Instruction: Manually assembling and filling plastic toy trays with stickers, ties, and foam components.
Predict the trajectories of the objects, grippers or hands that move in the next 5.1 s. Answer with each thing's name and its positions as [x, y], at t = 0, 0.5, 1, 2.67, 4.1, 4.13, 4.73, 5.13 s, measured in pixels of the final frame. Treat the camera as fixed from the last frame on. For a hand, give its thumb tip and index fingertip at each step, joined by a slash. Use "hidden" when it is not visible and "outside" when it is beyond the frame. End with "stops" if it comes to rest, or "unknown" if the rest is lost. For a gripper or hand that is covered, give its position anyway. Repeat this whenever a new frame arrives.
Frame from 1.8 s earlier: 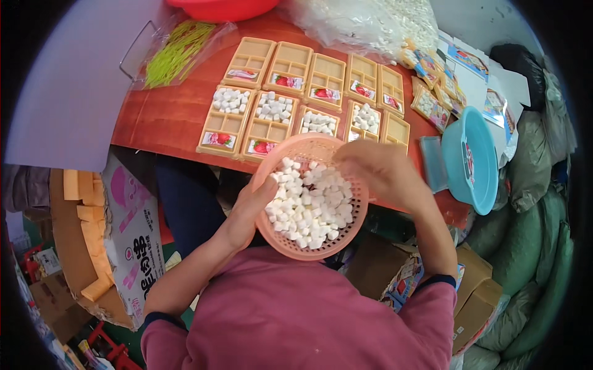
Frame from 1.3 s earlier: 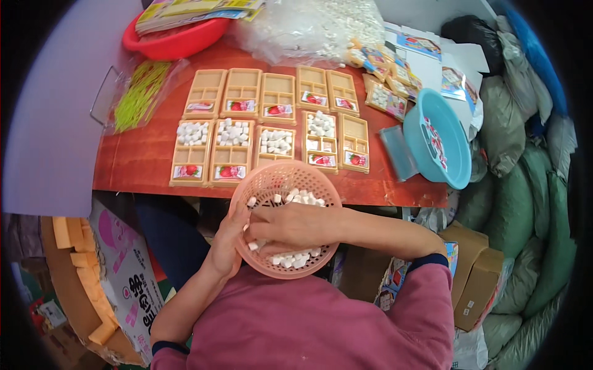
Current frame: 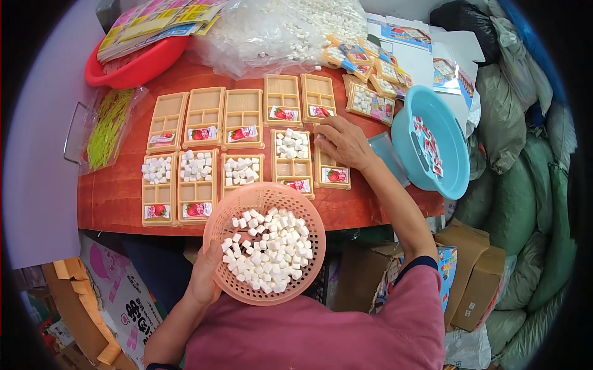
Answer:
pink plastic colander: [264, 243] [269, 246] [270, 249] [273, 255] [218, 219] [215, 217] [164, 221] [154, 231]
handful of white marshmallows: hidden hidden hidden hidden hidden hidden [169, 88] [162, 102]
left hand: [213, 243]/[231, 226] [217, 244]/[237, 229] [220, 248]/[239, 232] [220, 250]/[243, 239] [166, 214]/[194, 194] [163, 213]/[190, 193] [125, 233]/[146, 210] [118, 250]/[141, 226]
right hand: [319, 140]/[318, 131] [331, 123]/[328, 119] [346, 122]/[341, 120] [355, 136]/[353, 129] [209, 233]/[198, 221] [206, 232]/[195, 219] [158, 90]/[164, 91] [162, 104]/[163, 97]

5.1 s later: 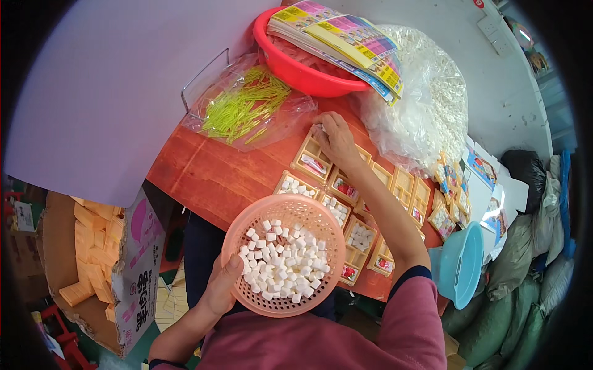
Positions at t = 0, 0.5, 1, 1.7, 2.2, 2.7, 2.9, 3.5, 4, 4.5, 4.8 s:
pink plastic colander: [284, 255] [285, 259] [285, 262] [288, 268] [284, 271] [284, 274] [284, 273] [306, 266] [318, 275] [322, 267] [328, 251]
left hand: [233, 255]/[252, 235] [236, 257]/[255, 238] [238, 259]/[256, 240] [240, 262]/[257, 245] [238, 267]/[257, 249] [235, 269]/[252, 251] [237, 271]/[253, 250] [263, 257]/[277, 238] [274, 261]/[292, 242] [278, 249]/[300, 237] [282, 233]/[303, 224]
right hand: [314, 129]/[317, 122] [321, 130]/[321, 125] [336, 128]/[334, 124] [343, 149]/[345, 145] [342, 134]/[343, 128] [330, 153]/[328, 150] [339, 130]/[338, 125] [296, 284]/[285, 250] [298, 308]/[291, 283] [308, 279]/[295, 260] [327, 252]/[317, 231]

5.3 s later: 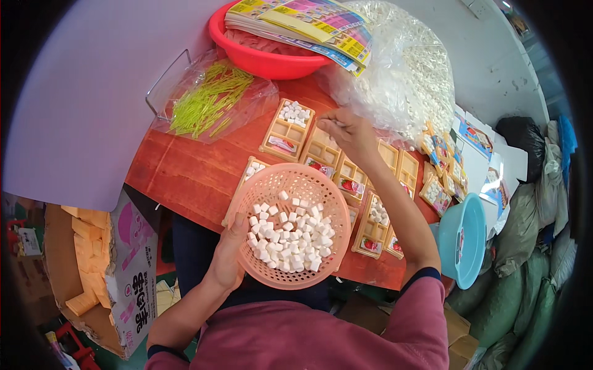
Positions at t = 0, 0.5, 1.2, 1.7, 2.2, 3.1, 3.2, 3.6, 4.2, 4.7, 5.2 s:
pink plastic colander: [289, 227] [281, 233] [283, 241] [281, 249] [288, 248] [303, 247] [300, 249] [307, 261] [315, 251] [311, 255] [310, 258]
handful of white marshmallows: [334, 125] [321, 129] [321, 132] [329, 135] stops
left hand: [237, 214]/[258, 200] [228, 226]/[250, 211] [232, 235]/[250, 218] [231, 242]/[250, 225] unknown
right hand: [320, 124]/[319, 124] [314, 131]/[317, 124] [329, 134]/[327, 130] [338, 141]/[338, 136] [309, 132]/[312, 124] [279, 259]/[270, 226] [275, 286]/[262, 254] [284, 288]/[276, 272] [355, 142]/[355, 138] [345, 152]/[346, 141] [368, 140]/[367, 134]

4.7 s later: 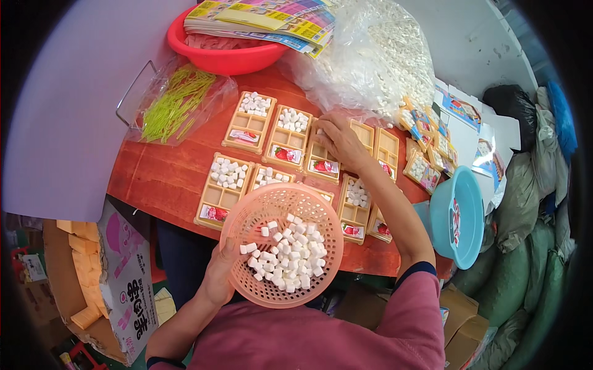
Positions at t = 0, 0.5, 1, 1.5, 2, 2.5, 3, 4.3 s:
pink plastic colander: [282, 245] [282, 249] [284, 254] [285, 255] [287, 253] [289, 251] [302, 248] [305, 235]
right hand: [316, 137]/[316, 126] [339, 121]/[337, 116] [330, 126]/[329, 120] [343, 139]/[343, 134] [349, 138]/[349, 134] [283, 278]/[285, 240] [286, 273]/[274, 259] [349, 133]/[352, 120]

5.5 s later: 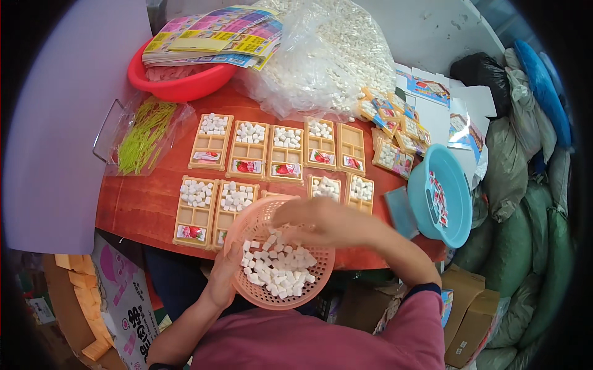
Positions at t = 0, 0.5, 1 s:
pink plastic colander: [279, 253] [283, 266] [275, 259]
left hand: [233, 243]/[252, 230] [229, 249]/[259, 238] [220, 244]/[249, 231]
right hand: [286, 241]/[279, 224] [274, 303]/[261, 273] [276, 294]/[272, 257]

